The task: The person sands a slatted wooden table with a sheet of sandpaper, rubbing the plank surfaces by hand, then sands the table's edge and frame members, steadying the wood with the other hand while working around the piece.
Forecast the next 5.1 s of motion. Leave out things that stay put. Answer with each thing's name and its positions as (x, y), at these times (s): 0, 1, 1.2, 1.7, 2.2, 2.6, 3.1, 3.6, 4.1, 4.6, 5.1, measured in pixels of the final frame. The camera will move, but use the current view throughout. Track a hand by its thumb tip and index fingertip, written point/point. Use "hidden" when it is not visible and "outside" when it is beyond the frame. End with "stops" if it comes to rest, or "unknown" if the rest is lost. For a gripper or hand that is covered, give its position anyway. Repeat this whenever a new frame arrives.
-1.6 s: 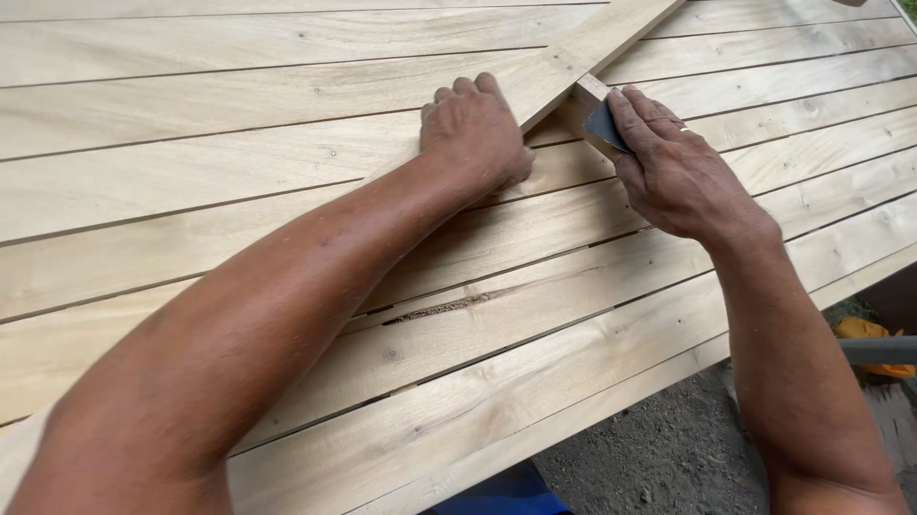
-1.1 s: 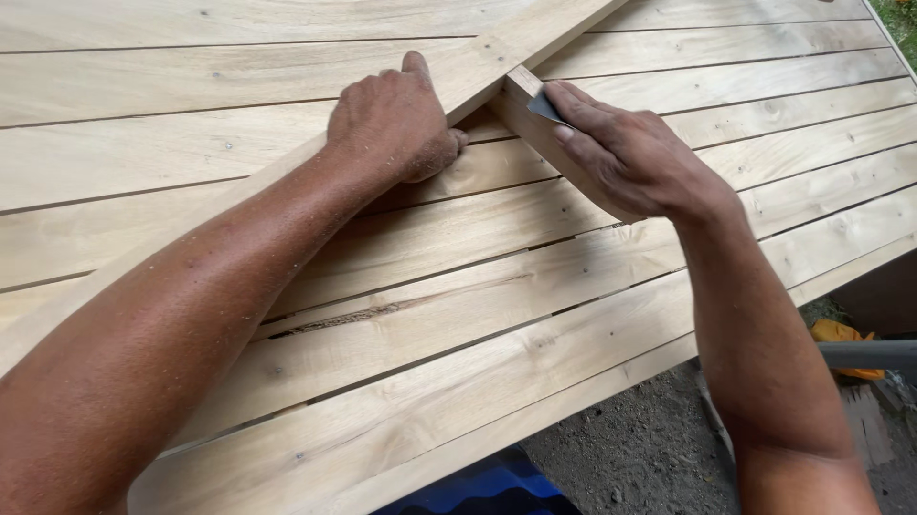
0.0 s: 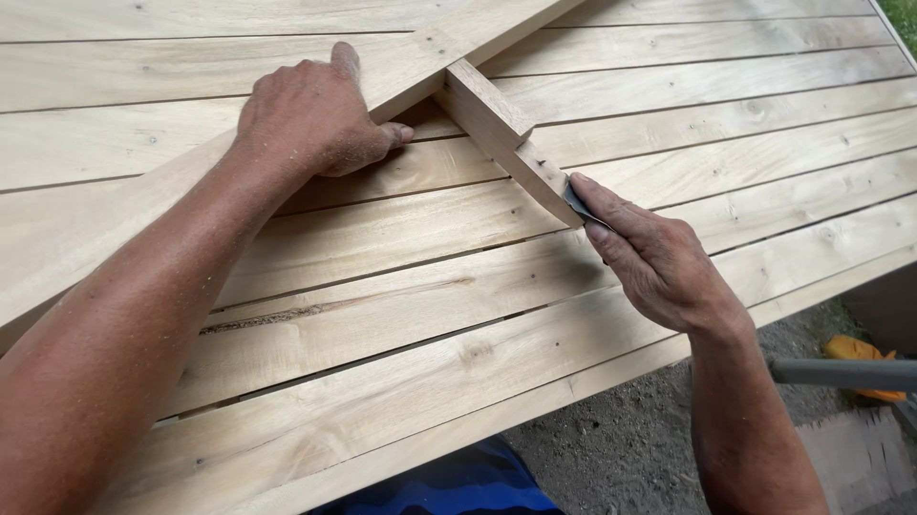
dark sandpaper sheet: (580, 203) outside outside outside outside outside outside outside (889, 174) (612, 194) (804, 236)
long wooden rail with short notched legs: (433, 54) outside outside outside outside (614, 89) (577, 64) (693, 62) (633, 183) (610, 197) (625, 207)
left hand: (403, 140)/(332, 63) outside outside outside outside (476, 48)/(466, 25) (499, 68)/(446, 39) (442, 83)/(422, 23) (500, 224)/(466, 149) (565, 217)/(573, 151) (572, 228)/(534, 169)
right hand: (586, 220)/(569, 171) outside outside outside outside outside (643, 70)/outside outside (890, 182)/(871, 170) (604, 228)/(607, 181) (803, 244)/(791, 213)

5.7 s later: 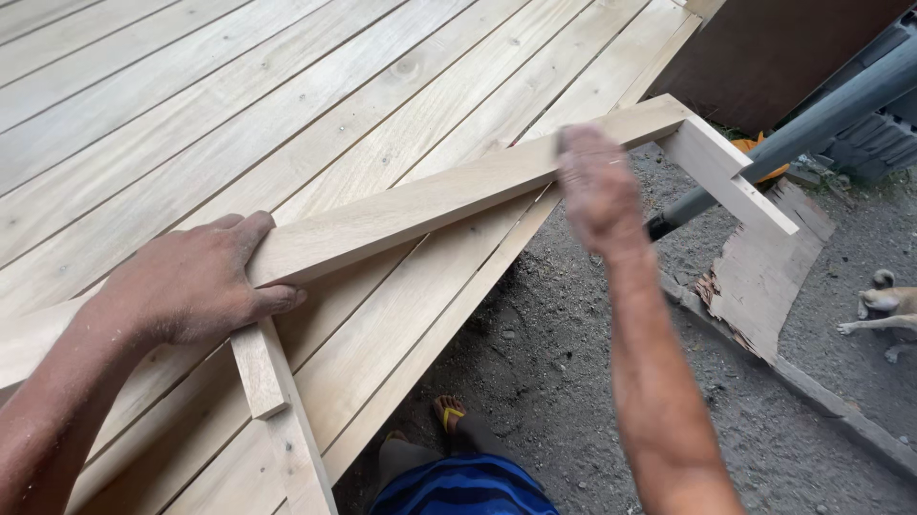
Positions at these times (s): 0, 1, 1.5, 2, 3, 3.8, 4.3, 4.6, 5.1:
dark sandpaper sheet: (570, 149) (470, 194) (568, 163) (681, 101) (666, 111) (671, 113) (688, 135) (685, 128) (713, 124)
long wooden rail with short notched legs: (344, 236) (389, 217) (517, 166) (494, 149) (494, 159) (498, 160) (481, 165) (489, 161) (478, 164)
left hand: (285, 305)/(252, 251) (388, 284)/(340, 221) (581, 202)/(537, 135) (607, 135)/(552, 99) (618, 134)/(600, 92) (611, 134)/(599, 95) (603, 119)/(591, 99) (612, 128)/(593, 98) (602, 122)/(590, 98)
right hand: (553, 155)/(539, 147) (473, 225)/(466, 179) (599, 182)/(576, 146) (691, 117)/(683, 82) (683, 113)/(673, 85) (687, 117)/(677, 108) (688, 121)/(683, 105) (694, 120)/(681, 116) (719, 106)/(704, 99)

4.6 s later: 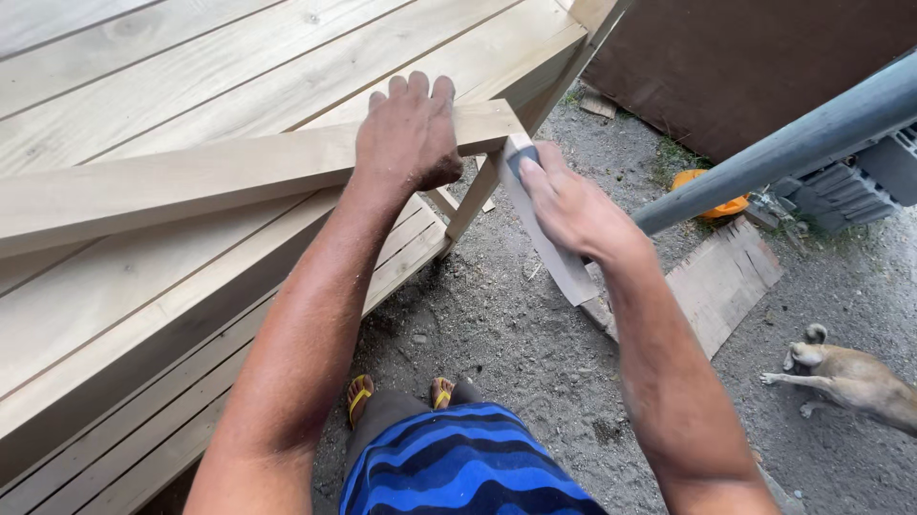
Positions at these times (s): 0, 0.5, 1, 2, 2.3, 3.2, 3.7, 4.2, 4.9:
dark sandpaper sheet: (524, 162) (558, 161) (515, 146) (496, 124) (489, 114) (567, 153) (556, 138) (512, 141) (501, 137)
left hand: (453, 145)/(433, 103) (442, 136)/(432, 103) (441, 149)/(433, 100) (448, 156)/(432, 100) (437, 137)/(428, 98) (434, 145)/(428, 96) (459, 151)/(436, 94) (452, 155)/(436, 96) (453, 156)/(440, 107)
right hand: (524, 154)/(530, 144) (556, 142)/(558, 128) (514, 130)/(516, 130) (510, 121)/(511, 125) (503, 118)/(517, 128) (552, 145)/(560, 137) (550, 123)/(563, 98) (524, 111)/(552, 111) (509, 106)/(535, 118)

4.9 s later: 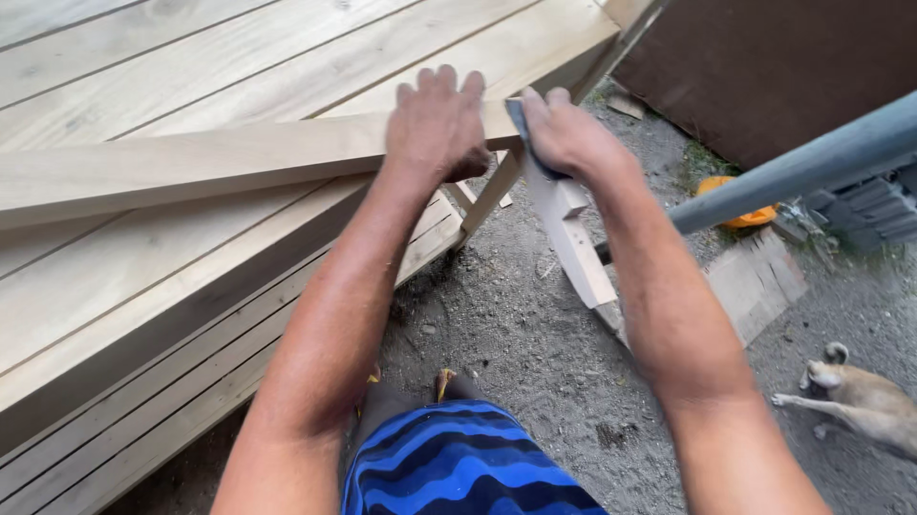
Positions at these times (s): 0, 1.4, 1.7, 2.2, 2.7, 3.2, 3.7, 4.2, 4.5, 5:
dark sandpaper sheet: (524, 132) (534, 176) (531, 160) (539, 174) (520, 139) (522, 165) (522, 159) (517, 121) (530, 133) (534, 167)
long wooden rail with short notched legs: (294, 152) (306, 149) (305, 147) (307, 152) (325, 142) (322, 140) (309, 145) (303, 145) (299, 144) (324, 139)
left hand: (474, 148)/(465, 98) (476, 156)/(458, 96) (474, 139)/(463, 92) (471, 133)/(461, 95) (456, 143)/(458, 86) (450, 139)/(449, 88) (449, 139)/(449, 93) (452, 144)/(448, 92) (440, 145)/(443, 94) (432, 142)/(433, 92)
right hand: (534, 100)/(560, 113) (531, 118)/(541, 130) (536, 111)/(543, 125) (536, 109)/(535, 127) (538, 111)/(536, 126) (526, 110)/(521, 124) (528, 109)/(526, 135) (531, 105)/(507, 146) (525, 105)/(499, 138) (529, 133)/(493, 164)

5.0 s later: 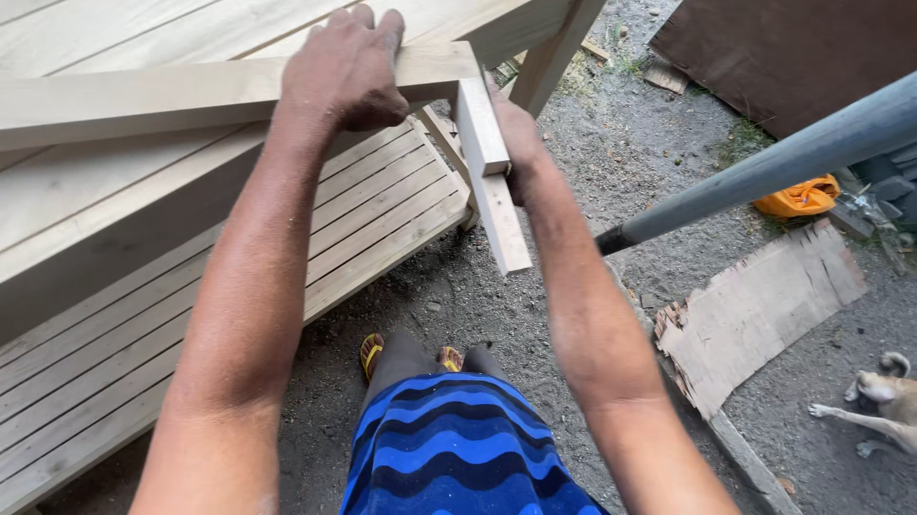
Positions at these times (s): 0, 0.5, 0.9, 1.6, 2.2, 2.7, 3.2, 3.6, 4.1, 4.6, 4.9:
dark sandpaper sheet: (502, 129) (496, 156) (490, 183) (484, 140) (594, 31) outside outside outside outside outside outside
long wooden rail with short notched legs: (258, 90) (268, 83) (220, 32) outside outside outside stops
left hand: (383, 98)/(385, 41) (413, 105)/(381, 37) (402, 57)/outside (368, 19)/outside (444, 62)/outside outside (478, 32)/outside (491, 33)/outside (491, 16)/outside outside outside
right hand: (492, 88)/(458, 125) (501, 109)/(448, 139) (500, 57)/(433, 91) (475, 53)/(426, 94) (566, 19)/(601, 6) outside outside outside outside outside outside

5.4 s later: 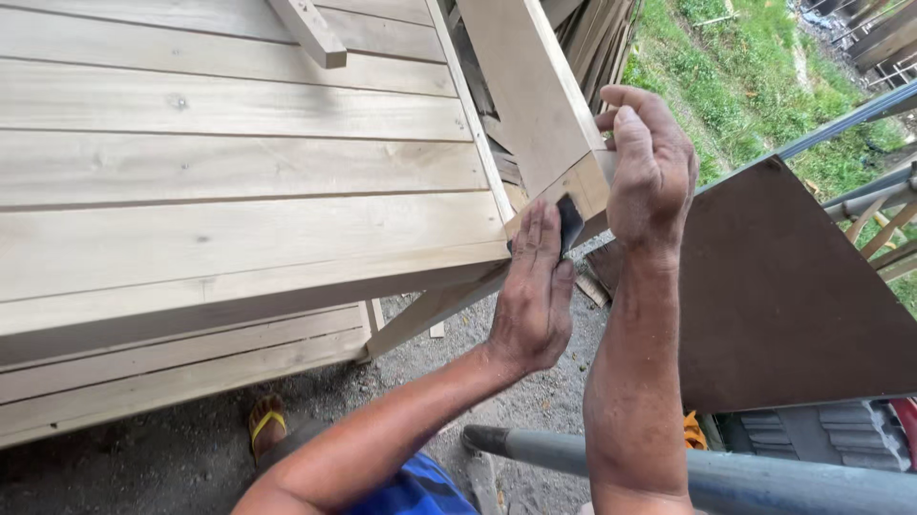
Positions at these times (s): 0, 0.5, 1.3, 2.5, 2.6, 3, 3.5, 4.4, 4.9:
dark sandpaper sheet: (562, 226) (562, 154) (573, 216) (572, 218) (585, 168) (579, 180) (581, 136) (545, 233) (538, 187)
left hand: (570, 243)/(547, 184) (570, 212)/(542, 153) (564, 194)/(558, 152) (576, 135)/(563, 142) (582, 105)/(566, 122) (576, 125)/(566, 134) (569, 102)/(556, 109) (539, 158)/(528, 161) (521, 121)/(517, 134)
right hand: (634, 115)/(607, 91) (639, 118)/(615, 93) (636, 136)/(619, 106) (639, 137)/(623, 106) (642, 136)/(623, 107) (644, 142)/(629, 110) (645, 143)/(626, 114) (644, 149)/(630, 111) (642, 151)/(625, 117)

